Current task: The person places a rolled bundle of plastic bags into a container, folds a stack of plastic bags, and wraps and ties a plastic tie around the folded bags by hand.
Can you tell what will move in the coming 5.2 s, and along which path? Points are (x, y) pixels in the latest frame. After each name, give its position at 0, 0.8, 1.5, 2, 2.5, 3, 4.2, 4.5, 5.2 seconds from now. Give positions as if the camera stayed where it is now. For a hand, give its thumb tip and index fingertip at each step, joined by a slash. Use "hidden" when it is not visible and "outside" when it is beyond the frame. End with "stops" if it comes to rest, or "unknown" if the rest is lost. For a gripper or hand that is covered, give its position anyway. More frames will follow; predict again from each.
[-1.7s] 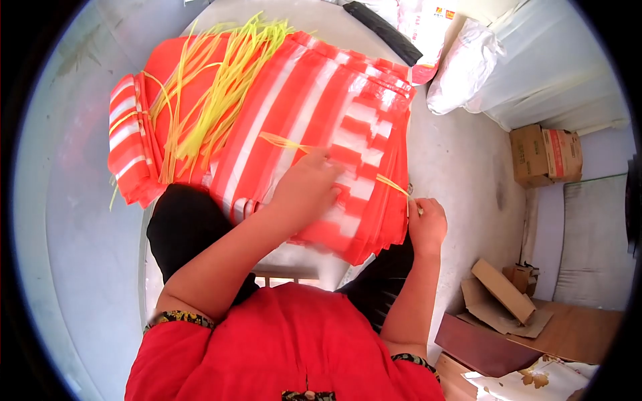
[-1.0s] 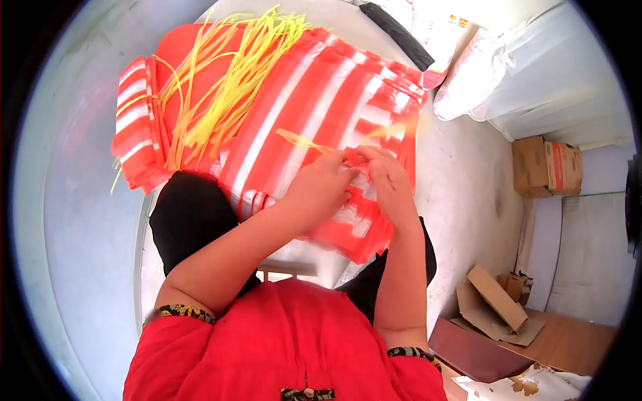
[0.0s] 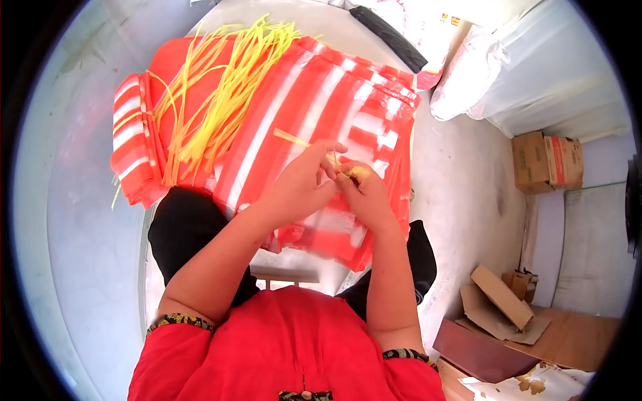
yellow plastic tie: (339, 165) (342, 162) (348, 180) (347, 177) (350, 182) (344, 181) (336, 171) (346, 180) (347, 175)
left hand: (328, 183)/(341, 157) (334, 172)/(331, 171) (338, 178)/(336, 174) (333, 175)/(324, 172) (337, 181)/(324, 179) (336, 181)/(324, 179) (333, 173)/(328, 166) (326, 154)/(339, 148) (339, 182)/(337, 178)
right hand: (338, 178)/(338, 171) (345, 183)/(341, 170) (353, 180)/(349, 176) (371, 187)/(369, 182) (377, 190)/(379, 198) (363, 178)/(358, 186) (339, 181)/(337, 173) (347, 179)/(344, 172) (348, 184)/(352, 166)

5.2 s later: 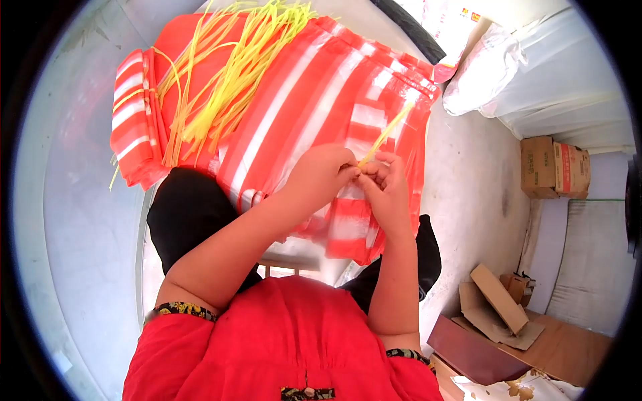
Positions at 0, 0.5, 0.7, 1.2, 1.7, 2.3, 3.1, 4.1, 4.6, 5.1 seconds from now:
folded bundle of red-and-white striped plastic bags: (358, 176) (362, 175) (362, 176) (362, 177) (368, 180) (354, 180) (377, 204) (371, 185) (369, 187) (376, 193)
yellow plastic tie: (361, 164) (364, 168) (362, 171) (359, 173) (369, 177) (355, 178) (384, 201) (369, 172) (363, 168) (383, 184)
left hand: (353, 171)/(351, 166) (355, 173)/(351, 173) (353, 170)/(349, 170) (346, 170)/(342, 169) (353, 181)/(353, 172) (348, 170)/(353, 172) (356, 207)/(352, 209) (349, 193)/(345, 195) (345, 197)/(344, 200) (354, 201)/(363, 190)
right hand: (361, 174)/(366, 156) (365, 175)/(365, 162) (365, 177)/(367, 165) (369, 181)/(367, 174) (387, 187)/(406, 160) (377, 185)/(394, 156) (371, 154)/(372, 151) (365, 183)/(371, 152) (363, 154)/(376, 123) (392, 219)/(407, 198)

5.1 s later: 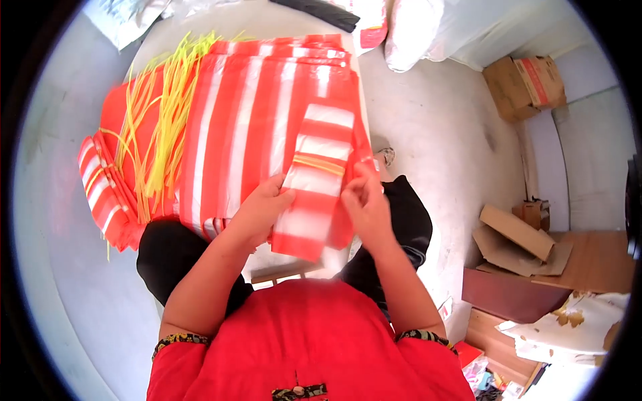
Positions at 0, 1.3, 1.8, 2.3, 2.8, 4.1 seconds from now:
folded bundle of red-and-white striped plastic bags: (316, 175) (408, 263) (387, 252) (378, 251) (381, 251) (403, 246)
yellow plastic tie: (319, 164) (410, 258) (387, 248) (378, 247) (380, 251) (400, 258)
left hand: (296, 192)/(304, 178) (388, 279)/(384, 284) (384, 280)/(382, 284) (385, 279)/(382, 283) (385, 278)/(382, 284) (336, 254)/(346, 248)
right hand: (346, 195)/(353, 168) (406, 277)/(411, 262) (382, 267)/(383, 250) (378, 266)/(380, 255) (372, 263)/(375, 255) (389, 257)/(387, 257)

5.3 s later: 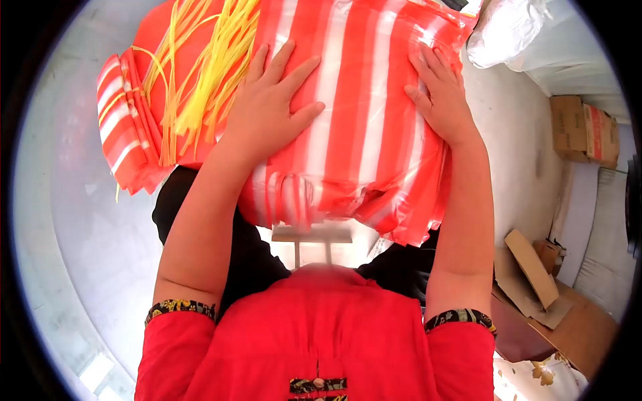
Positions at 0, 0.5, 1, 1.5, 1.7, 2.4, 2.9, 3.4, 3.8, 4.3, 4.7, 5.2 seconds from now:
flat stack of red-and-white striped plastic bags: (351, 100) (351, 95) (339, 91) (331, 89) (329, 89) (325, 93) (307, 108) (300, 107) (317, 93) (332, 87) (331, 96) (330, 82)
left hand: (316, 103)/(315, 59) (317, 102)/(313, 58) (294, 92)/(288, 50) (230, 97)/(237, 81) (230, 95)/(234, 80) (234, 138)/(240, 109) (224, 182)/(226, 123) (226, 154)/(245, 140) (251, 158)/(240, 145) (301, 180)/(319, 167) (318, 183)/(330, 157) (134, 168)/(338, 130)
right hand: (410, 88)/(413, 56) (353, 198)/(346, 190) (362, 179)/(350, 170) (382, 165)/(366, 155) (385, 167)/(370, 156) (388, 168)/(368, 158) (287, 197)/(276, 182) (256, 217)/(239, 212) (340, 165)/(344, 154) (347, 176)/(358, 152) (335, 226)/(324, 219) (266, 229)/(253, 228)

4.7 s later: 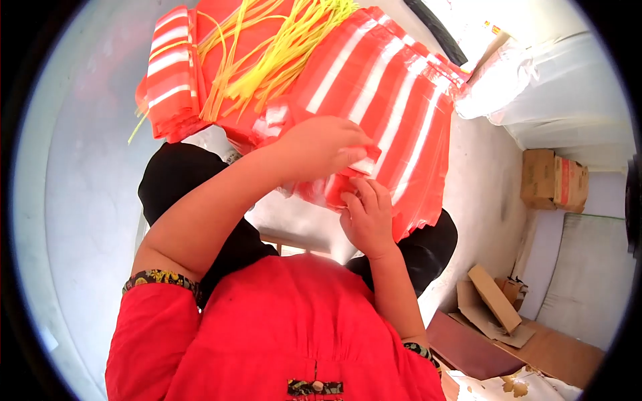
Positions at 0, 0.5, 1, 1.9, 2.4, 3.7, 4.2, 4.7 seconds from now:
flat stack of red-and-white striped plastic bags: (368, 105) (378, 93) (378, 93) (378, 93) (378, 93) (373, 115) (381, 115) (386, 115)
left hand: (357, 157)/(366, 143) (286, 70)/(400, 113) (247, 63)/(414, 105) (271, 69)/(420, 114) (292, 85)/(420, 121) (333, 180)/(361, 169) (336, 165)/(363, 161) (343, 163)/(365, 158)
right hand: (351, 204)/(347, 194) (336, 165)/(339, 154) (340, 178)/(341, 167) (329, 186)/(330, 168) (347, 166)/(357, 156) (359, 197)/(364, 192) (447, 200)/(447, 186) (405, 205)/(430, 188)

